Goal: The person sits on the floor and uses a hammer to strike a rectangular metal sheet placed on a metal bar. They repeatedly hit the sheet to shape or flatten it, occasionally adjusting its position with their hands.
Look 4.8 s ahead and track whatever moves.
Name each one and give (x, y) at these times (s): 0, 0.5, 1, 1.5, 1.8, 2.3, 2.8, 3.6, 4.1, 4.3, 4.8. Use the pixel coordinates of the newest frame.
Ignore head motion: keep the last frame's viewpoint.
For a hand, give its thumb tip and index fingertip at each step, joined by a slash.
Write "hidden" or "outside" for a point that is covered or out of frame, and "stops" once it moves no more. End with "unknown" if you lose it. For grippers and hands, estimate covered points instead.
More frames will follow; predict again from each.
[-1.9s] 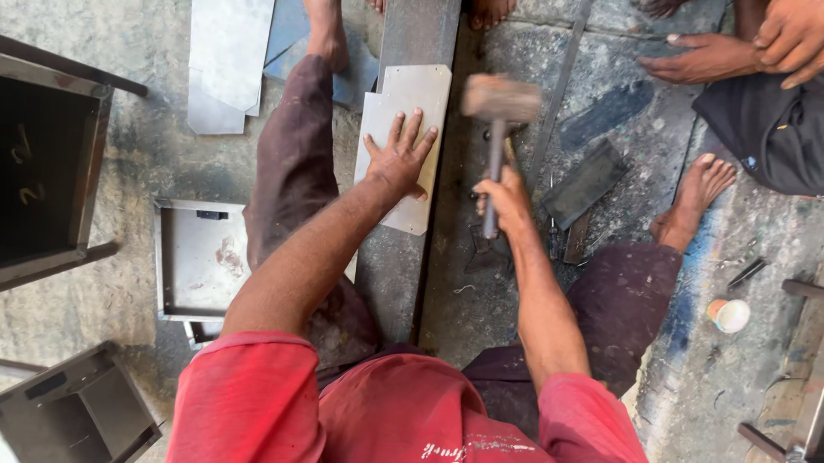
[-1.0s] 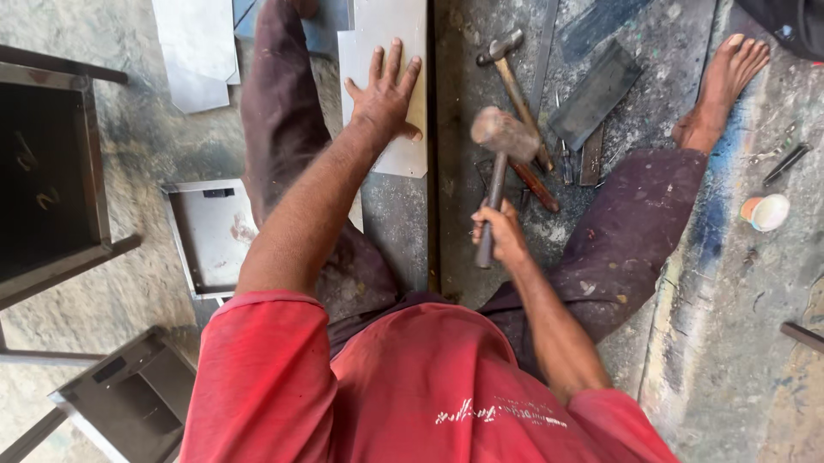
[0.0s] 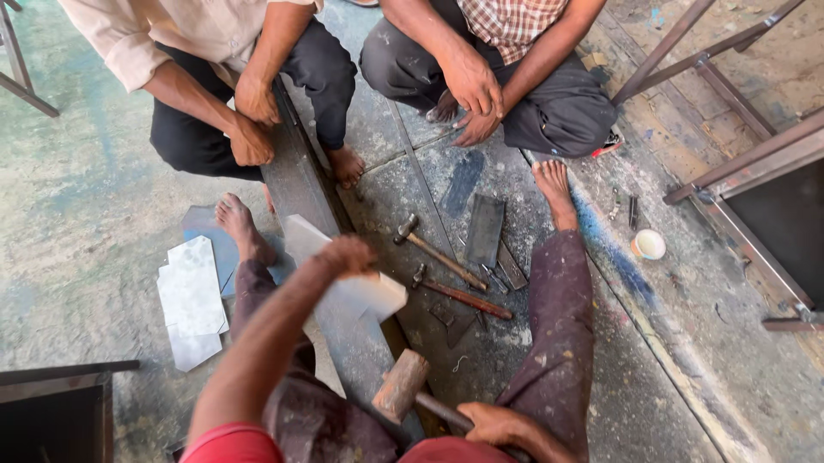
wooden mallet: (425, 399) (424, 396) (449, 360) (452, 318) (494, 293) (497, 298) (409, 330) (389, 300) (405, 274) (440, 255) (375, 274)
notched metal sheet with corner holes: (345, 268) (333, 295) (332, 296) (338, 292) (337, 292) (335, 293) (333, 292) (334, 295) (339, 300) stops
left hand: (376, 278)/(369, 263) (359, 259)/(348, 262) (326, 294)/(294, 288) (331, 293)/(317, 293) (330, 294)/(316, 294) (327, 297)/(311, 299) (327, 295)/(310, 298) (332, 294)/(315, 294) (335, 296)/(321, 292) (332, 296)/(312, 297) (327, 282)/(307, 290)
right hand: (464, 445)/(460, 431) (462, 444)/(461, 431) (476, 425)/(472, 388) (433, 385)/(439, 367) (466, 375)/(471, 355) (444, 372)/(448, 369) (425, 363)/(431, 370) (420, 321)/(421, 330) (409, 312)/(410, 323) (438, 303)/(439, 311) (389, 302)/(392, 310)

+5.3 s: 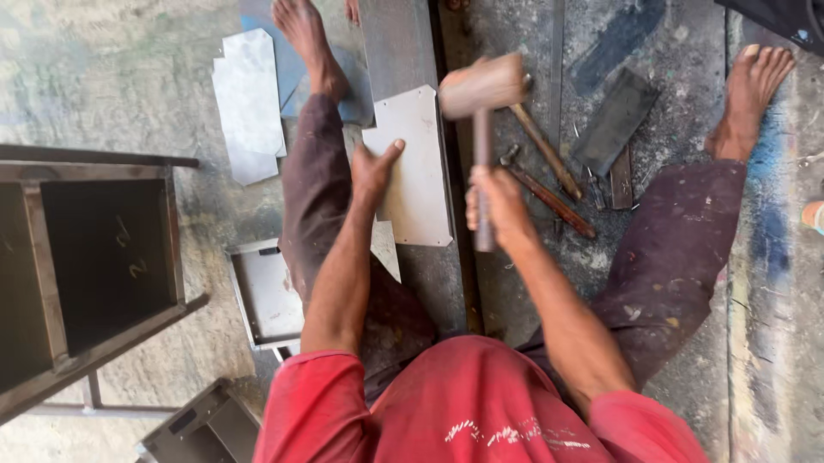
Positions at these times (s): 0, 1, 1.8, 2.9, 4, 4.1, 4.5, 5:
wooden mallet: (483, 118) (591, 100) (575, 155) (578, 227) (540, 228) (503, 232) (545, 223) (476, 223)
notched metal sheet with corner holes: (409, 166) (410, 166) (414, 162) (412, 161) (396, 167) (399, 167) (394, 172) (391, 171)
left hand: (404, 140)/(383, 142) (404, 136)/(381, 140) (403, 132)/(382, 136) (398, 129)/(377, 134) (382, 145)/(355, 136) (391, 155)/(357, 144) (388, 169)/(360, 157) (388, 165)/(358, 155)
right hand: (487, 166)/(487, 178) (500, 172)/(505, 172) (503, 219)/(497, 224) (516, 278)/(507, 282) (499, 296)/(503, 285) (491, 290)/(495, 289) (504, 290)/(503, 284) (491, 287)/(493, 288)

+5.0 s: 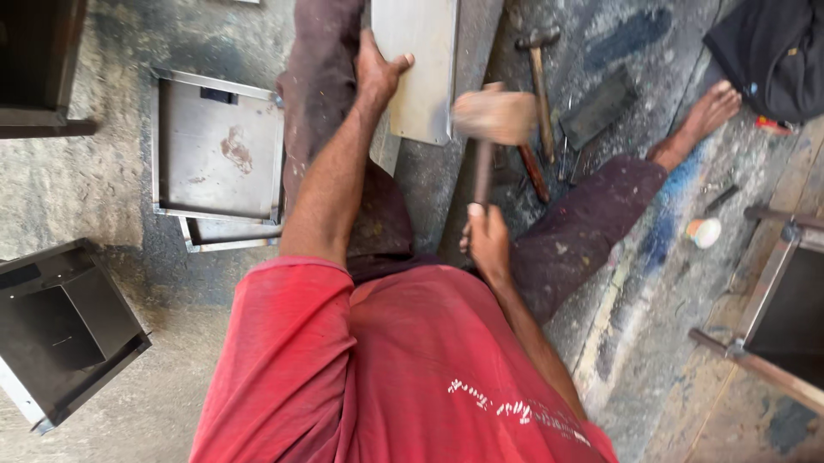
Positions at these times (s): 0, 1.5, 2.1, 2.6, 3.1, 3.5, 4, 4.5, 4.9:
wooden mallet: (488, 144) (537, 47) outside outside (489, 129) (482, 119) (588, 109) (719, 151) (734, 130)
notched metal sheet with corner holes: (415, 58) (422, 55) (421, 56) (415, 46) (404, 34) (405, 34) (410, 40) (413, 41) (415, 35)
left hand: (416, 49)/(385, 22) (418, 57)/(387, 23) (415, 59)/(382, 23) (415, 49)/(379, 11) (404, 23)/outside (403, 23)/outside (411, 29)/outside (413, 36)/outside (413, 38)/(374, 1)
right hand: (481, 210)/(477, 213) (487, 119)/(488, 128) (492, 71)/(491, 85) (515, 92)/(514, 102) (484, 201)/(489, 207) (478, 186)/(484, 194) (520, 197)/(519, 197) (533, 196)/(534, 190) (548, 193)/(545, 188)

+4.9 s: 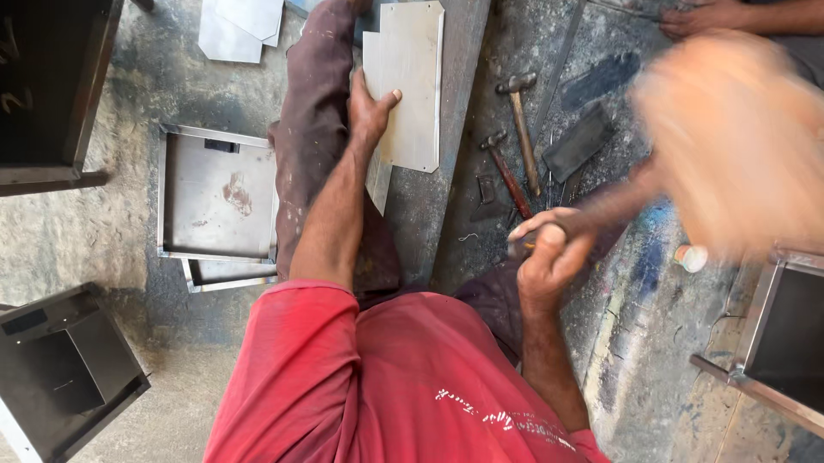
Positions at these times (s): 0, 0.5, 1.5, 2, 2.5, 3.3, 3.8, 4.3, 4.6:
wooden mallet: (695, 167) (648, 190) (493, 107) (574, 63) (687, 59) outside outside (597, 2) (437, 45)
notched metal sheet with corner holes: (404, 86) (409, 94) (410, 103) (408, 105) (411, 110) stops
left hand: (402, 89)/(366, 59) (405, 96)/(374, 66) (404, 98)/(374, 66) (409, 101)/(378, 71) (409, 109)/(379, 79) (409, 104)/(380, 76) (409, 109)/(381, 83) stops
right hand: (531, 228)/(529, 223) (510, 214)/(502, 217) (490, 180)/(490, 190) (520, 172)/(517, 181) (548, 168)/(541, 169) (532, 137)/(529, 143) (546, 118)/(543, 122) (519, 113)/(516, 123) (455, 129)/(468, 136)

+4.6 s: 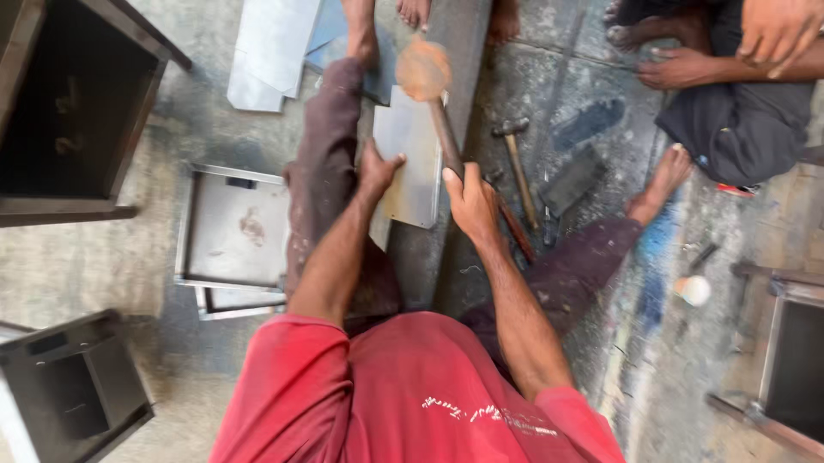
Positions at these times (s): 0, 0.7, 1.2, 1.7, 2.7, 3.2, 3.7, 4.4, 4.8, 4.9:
wooden mallet: (431, 96) (534, 214) (474, 225) (538, 143) (474, 94) (525, 89) (478, 153) (456, 244) (451, 239) (470, 239)
notched metal sheet with corner holes: (409, 156) (444, 116) (410, 129) (402, 144) (415, 146) stops
left hand: (405, 150)/(380, 130) (442, 134)/(454, 126) (400, 153)/(367, 121) (391, 171)/(363, 132) (399, 171)/(374, 134) (405, 173)/(382, 136) (406, 171)/(381, 133) (406, 171)/(379, 137) (410, 172)/(387, 152) (410, 171)/(385, 147)
right hand: (449, 168)/(462, 174) (510, 251)/(506, 264) (464, 288)/(472, 296) (509, 232)/(509, 228) (475, 173)/(476, 181) (499, 164)/(492, 177) (480, 218)/(480, 228) (461, 296)/(467, 293) (462, 299)/(466, 299) (469, 298)/(470, 303)

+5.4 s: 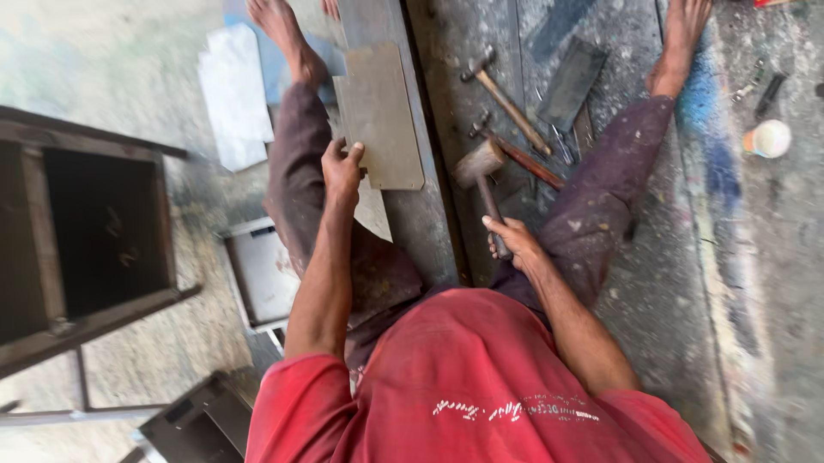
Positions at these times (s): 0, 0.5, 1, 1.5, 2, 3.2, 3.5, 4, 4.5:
wooden mallet: (483, 180) (485, 194) (481, 203) (485, 197) (487, 195) (481, 185) (489, 213) (461, 249) (461, 249)
notched metal sheet with corner holes: (380, 117) (413, 117) (406, 140) (403, 133) (391, 128) (384, 134) stops
left hand: (363, 136)/(352, 128) (398, 161)/(408, 140) (398, 161)/(410, 143) (365, 166)/(393, 142) (356, 126)/(363, 122) (409, 181)/(408, 109) stops
right hand: (476, 210)/(480, 222) (466, 231)/(480, 216) (465, 233)/(474, 221) (470, 234)/(478, 225) (471, 229)/(477, 220) (472, 210)/(475, 212) (504, 265)/(504, 252) (499, 290)/(487, 282) (495, 290)/(484, 284)

